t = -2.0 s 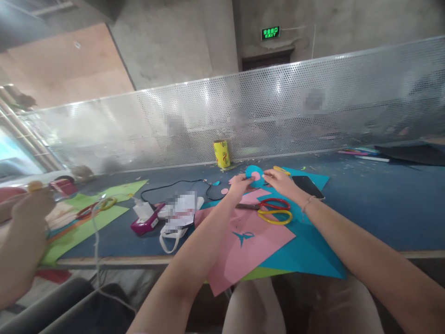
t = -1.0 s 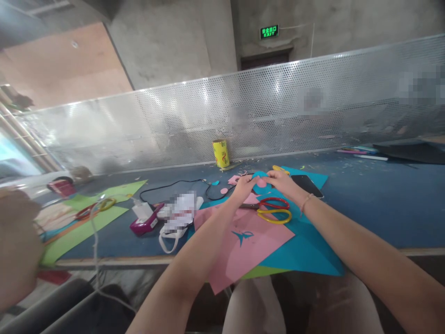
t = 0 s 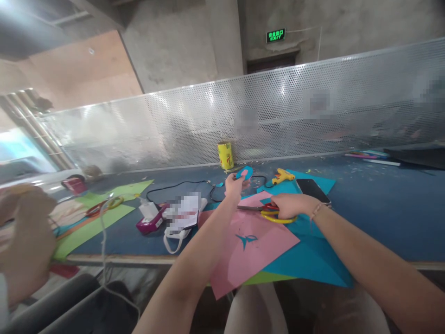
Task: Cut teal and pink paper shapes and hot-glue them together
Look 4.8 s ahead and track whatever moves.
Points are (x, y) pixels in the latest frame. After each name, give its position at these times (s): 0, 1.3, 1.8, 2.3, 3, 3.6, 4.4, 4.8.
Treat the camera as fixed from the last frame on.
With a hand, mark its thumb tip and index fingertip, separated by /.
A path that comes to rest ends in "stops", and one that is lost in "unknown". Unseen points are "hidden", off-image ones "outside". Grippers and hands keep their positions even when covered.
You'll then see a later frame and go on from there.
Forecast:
scissors with red and yellow handles: (270, 212) (274, 184) stops
left hand: (247, 175)/(241, 175) (253, 174)/(247, 171) (254, 170)/(248, 168) (253, 169)/(248, 169) (253, 169)/(248, 170) (258, 172)/(251, 172) (251, 170)/(247, 171) (257, 172)/(253, 173)
right hand: (274, 220)/(281, 214) (263, 185)/(273, 187) unknown

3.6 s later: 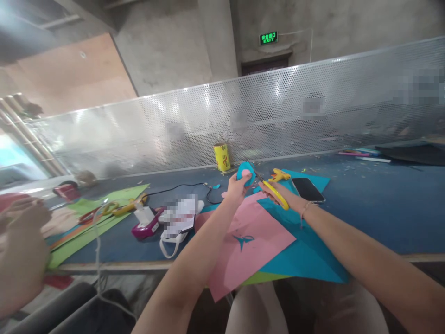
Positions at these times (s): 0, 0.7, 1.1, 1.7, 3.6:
teal paper disc with pink circle: (246, 173) (241, 171) (245, 172) (238, 169) (240, 169)
left hand: (253, 173)/(247, 173) (246, 171)/(243, 172) (252, 173)/(248, 174) (244, 168)/(238, 173) (246, 170)/(241, 173)

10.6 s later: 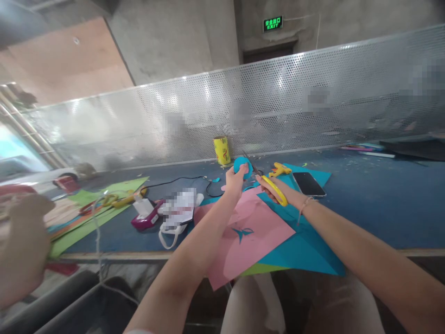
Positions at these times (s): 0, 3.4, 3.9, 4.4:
teal paper disc with pink circle: (243, 167) (245, 169) (247, 172) (249, 175)
scissors with red and yellow handles: (266, 182) hidden (278, 180) (280, 182)
left hand: (247, 164)/(244, 170) (252, 169)/(246, 168) (255, 172)/(249, 171) (256, 176)/(249, 169)

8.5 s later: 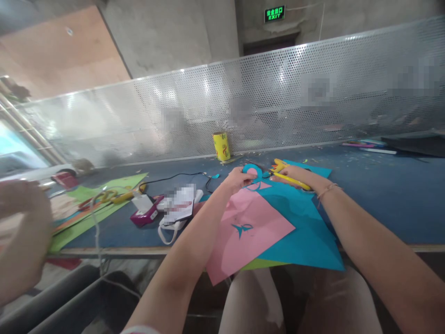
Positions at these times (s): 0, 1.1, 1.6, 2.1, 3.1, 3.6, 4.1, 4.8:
teal paper disc with pink circle: (252, 173) (254, 183) (257, 197) (255, 196) (257, 192) (255, 194) stops
yellow hot glue gun: (280, 165) (280, 163) (275, 164) (271, 152) (275, 154) (272, 152) (276, 150) (273, 159)
left hand: (259, 178)/(254, 174) (253, 180)/(254, 178) (256, 195)/(257, 192) (254, 194)/(256, 190) (254, 190)/(254, 188) (254, 192)/(252, 191) (254, 194)/(252, 192) (252, 201)/(253, 199)

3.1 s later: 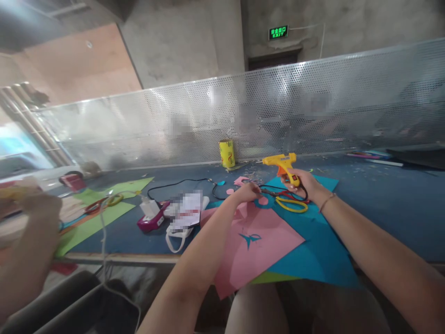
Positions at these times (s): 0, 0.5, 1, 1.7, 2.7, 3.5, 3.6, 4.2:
teal paper disc with pink circle: (264, 200) (262, 203) (261, 204) (259, 203) (256, 201) stops
yellow hot glue gun: (283, 163) (280, 162) (285, 160) (281, 169) (288, 174) (290, 173) (289, 175) (282, 187)
left hand: (261, 198)/(260, 197) (260, 201)/(259, 199) (260, 202)/(258, 201) (259, 210)/(260, 208) (259, 202)/(260, 204) (255, 199)/(257, 202) stops
right hand: (286, 171)/(283, 175) (281, 179)/(282, 179) (284, 173)/(288, 175) (281, 181)/(280, 182) (284, 185)/(292, 187) (286, 184)/(291, 184) (286, 184)/(291, 184) (284, 199)/(283, 198)

